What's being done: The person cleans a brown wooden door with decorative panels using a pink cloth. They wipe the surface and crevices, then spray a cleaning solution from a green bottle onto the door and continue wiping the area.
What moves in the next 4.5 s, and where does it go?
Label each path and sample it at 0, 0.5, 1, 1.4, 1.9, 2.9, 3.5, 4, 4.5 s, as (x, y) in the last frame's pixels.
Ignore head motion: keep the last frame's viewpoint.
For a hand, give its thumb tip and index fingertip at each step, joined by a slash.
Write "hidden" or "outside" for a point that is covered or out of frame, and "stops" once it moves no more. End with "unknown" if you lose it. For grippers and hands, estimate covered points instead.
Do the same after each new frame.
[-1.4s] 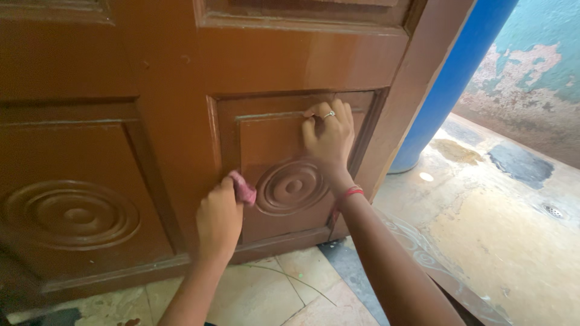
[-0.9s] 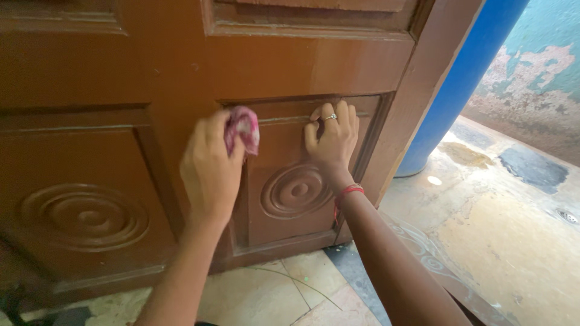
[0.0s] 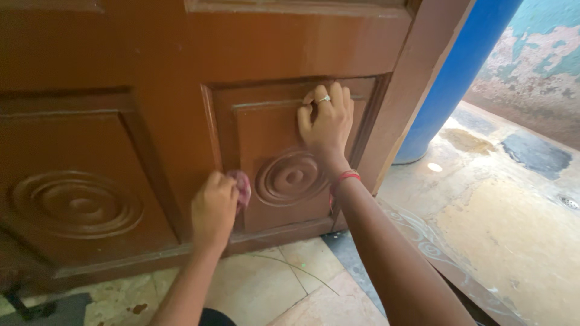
pink patterned cloth: (239, 188) (234, 125) (236, 139) (235, 146) (235, 157) (246, 174) (264, 129) (276, 119) (264, 134)
left hand: (236, 185)/(234, 187) (236, 137)/(232, 131) (236, 147)/(232, 142) (238, 147)/(235, 141) (234, 169)/(230, 158) (252, 190)/(249, 189) (269, 159)/(254, 123) (280, 158)/(268, 116) (254, 160)/(258, 121)
right hand: (308, 107)/(310, 103) (307, 107)/(310, 105) (310, 105)/(313, 102) (311, 110)/(310, 105) (309, 106)/(311, 105) (308, 109)/(310, 106) (308, 107)/(309, 104) (281, 110)/(304, 102) (283, 109)/(302, 101)

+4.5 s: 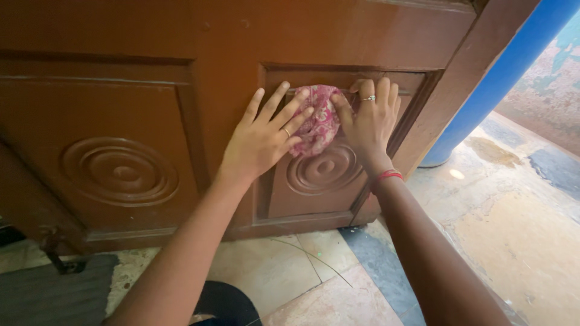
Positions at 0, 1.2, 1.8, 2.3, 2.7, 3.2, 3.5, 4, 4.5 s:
pink patterned cloth: (314, 120) (317, 107) (387, 115) (321, 105) (386, 117) (312, 118) (385, 118) (311, 106) (389, 108)
left hand: (301, 144)/(311, 105) (268, 110)/(282, 77) (265, 104)/(281, 81) (262, 110)/(279, 83) (264, 111)/(290, 90) (269, 113)/(286, 85) (266, 112)/(288, 87) (270, 113)/(283, 82) (267, 115)/(295, 91)
right hand: (334, 96)/(355, 90) (280, 118)/(305, 85) (377, 112)/(402, 88) (291, 125)/(301, 95) (369, 119)/(399, 96) (282, 134)/(293, 104) (362, 124)/(384, 96) (278, 123)/(292, 94) (376, 110)/(400, 85)

